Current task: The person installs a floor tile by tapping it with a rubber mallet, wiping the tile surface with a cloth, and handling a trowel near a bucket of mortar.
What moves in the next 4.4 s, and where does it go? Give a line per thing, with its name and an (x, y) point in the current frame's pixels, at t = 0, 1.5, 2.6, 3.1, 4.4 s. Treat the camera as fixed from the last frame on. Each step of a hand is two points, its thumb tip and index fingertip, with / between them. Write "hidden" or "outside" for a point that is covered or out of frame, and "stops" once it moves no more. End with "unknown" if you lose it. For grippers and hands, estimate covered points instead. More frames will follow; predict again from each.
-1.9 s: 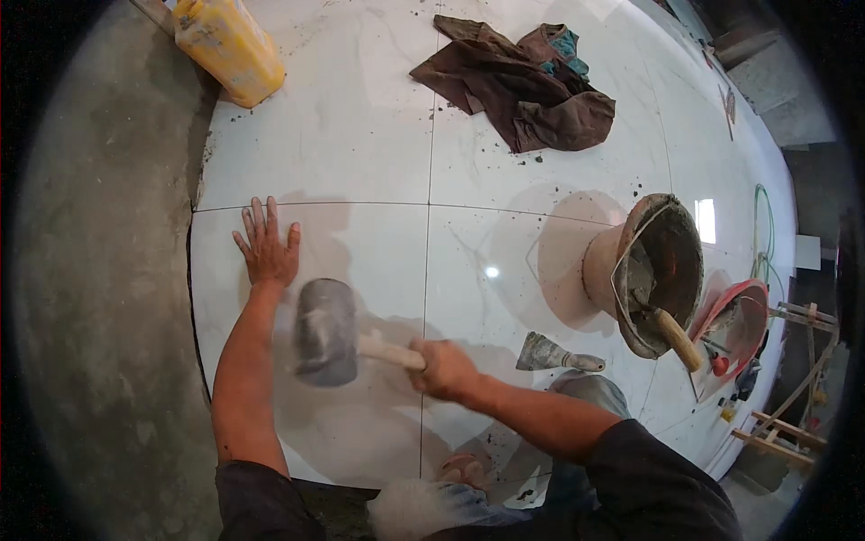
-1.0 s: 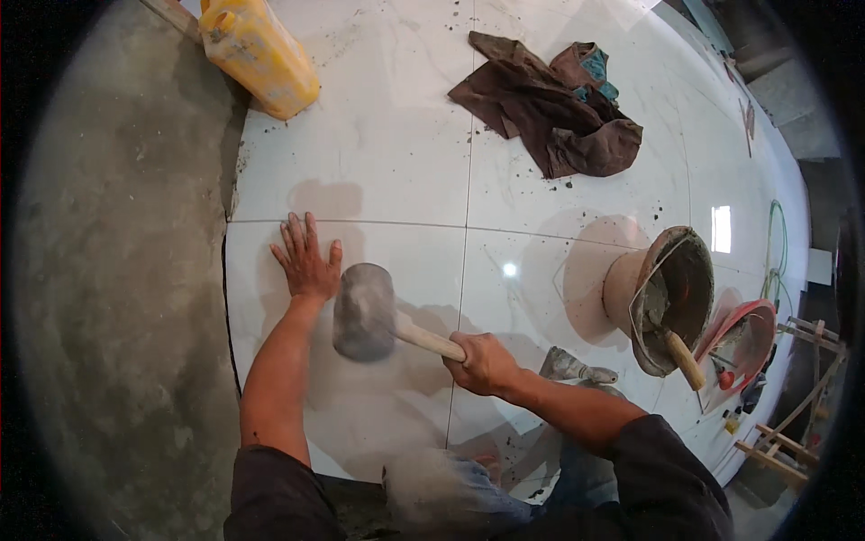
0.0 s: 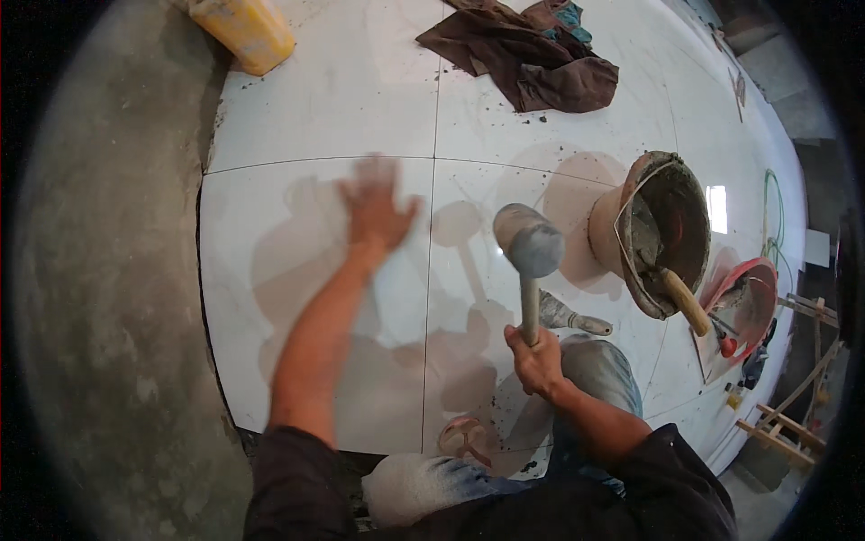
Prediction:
rubber mallet with wooden handle: (528, 270) (393, 318) (488, 284) (317, 239) (350, 328)
right hand: (504, 328)/(514, 346) (431, 333)/(437, 326) (497, 331)/(512, 338) (368, 272)/(378, 270) (401, 362)/(425, 362)

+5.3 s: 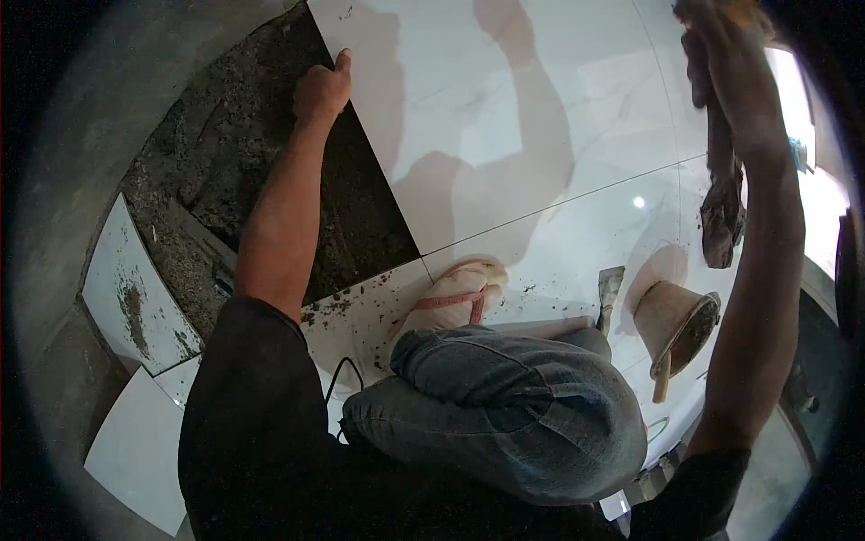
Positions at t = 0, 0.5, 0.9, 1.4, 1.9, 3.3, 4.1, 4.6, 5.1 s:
rubber mallet with wooden handle: (695, 47) (659, 56) outside (602, 23) (572, 48) (586, 246) (588, 254) (603, 239) (556, 198)
left hand: (348, 54)/(329, 81) (345, 63)/(337, 88) (349, 65)/(338, 90) (348, 64)/(336, 88) (346, 67)/(336, 91) (474, 224)/(468, 177) (482, 247)/(506, 220) (418, 290)/(431, 261) (427, 249)/(437, 208)
right hand: (674, 18)/(670, 27) (605, 1)/(621, 10) (628, 33)/(609, 9) (629, 86)/(618, 62) (620, 90)/(640, 85) (554, 278)/(543, 295) (554, 278)/(537, 290) (560, 267)/(559, 274) (539, 244)/(542, 258)

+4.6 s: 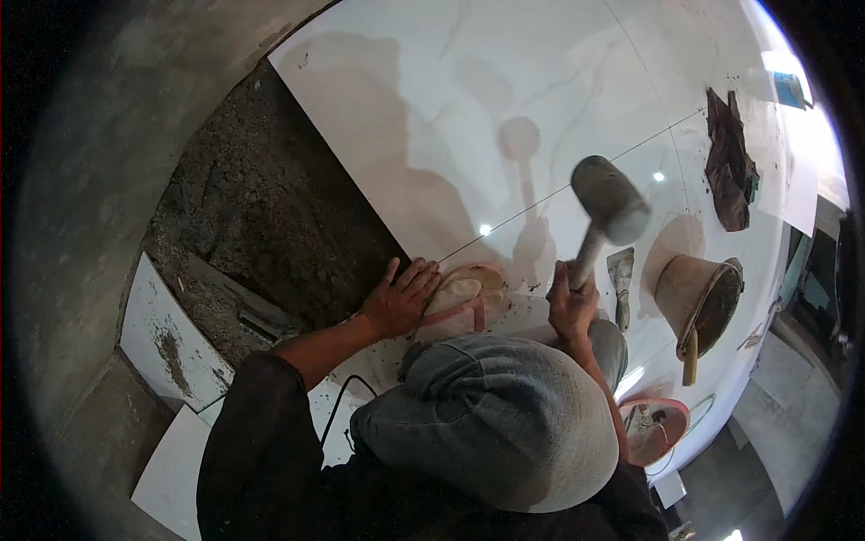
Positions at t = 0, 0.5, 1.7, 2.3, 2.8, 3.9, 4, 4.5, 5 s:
rubber mallet with wooden handle: (600, 227) (548, 194) (524, 174) (538, 170) (606, 100) (599, 139) (588, 129) (612, 237) (626, 251)
left hand: (428, 304)/(436, 275) (429, 264)/(432, 224) (610, 13)/outside (645, 92)/(652, 67) unknown
right hand: (558, 263)/(561, 270) (537, 243)/(544, 256) (526, 227)/(526, 227) (533, 222)/(534, 226) (601, 144)/(604, 158) (587, 172)/(585, 179) (578, 177)/(577, 181) (574, 251)/(565, 265) (586, 263)/(577, 278)

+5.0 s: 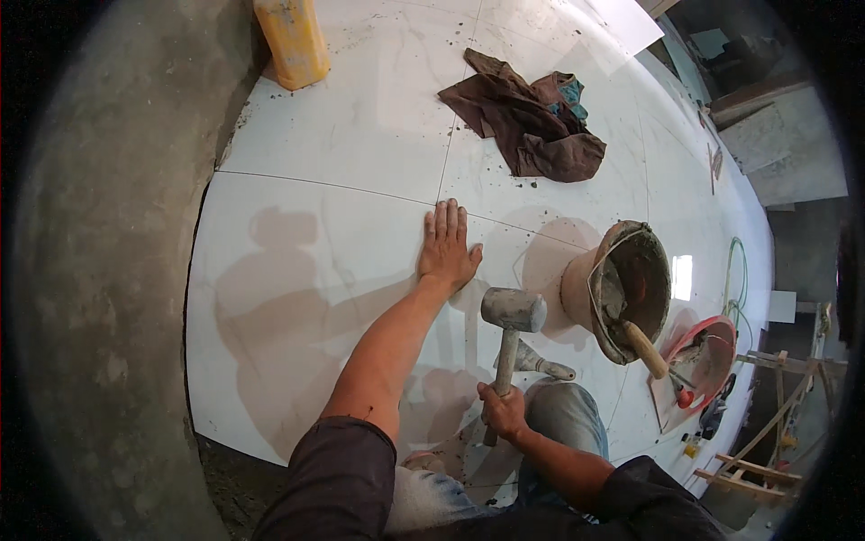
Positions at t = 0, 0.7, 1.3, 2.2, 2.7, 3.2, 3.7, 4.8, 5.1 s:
rubber mallet with wooden handle: (510, 335) (503, 346) (495, 348) (435, 292) (401, 251) (293, 175) (227, 245) (303, 233) (361, 228)
right hand: (481, 386)/(486, 400) (483, 394)/(488, 410) (477, 397)/(484, 411) (442, 349)/(453, 358) (411, 309)/(423, 312) (310, 263)/(327, 277) (256, 293)/(276, 290) (345, 301)/(363, 303) (375, 297)/(393, 300)

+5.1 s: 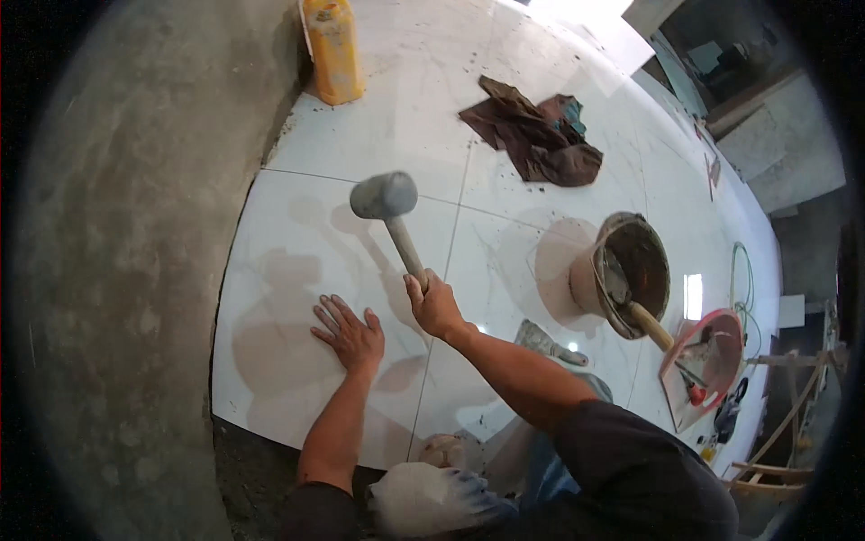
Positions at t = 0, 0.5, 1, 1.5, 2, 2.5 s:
rubber mallet with wooden handle: (393, 220) (511, 306) (521, 307) (536, 297) (579, 376) (654, 353)
left hand: (367, 314)/(332, 299) (413, 215)/(385, 189) (491, 262)/(476, 228) (416, 437)/(392, 413) (412, 334)/(387, 307) (462, 290)/(448, 260)
right hand: (405, 279)/(420, 286) (488, 351)/(488, 370) (502, 348)/(493, 366) (519, 339)/(524, 349) (556, 414)/(551, 426) (633, 365)/(629, 380)

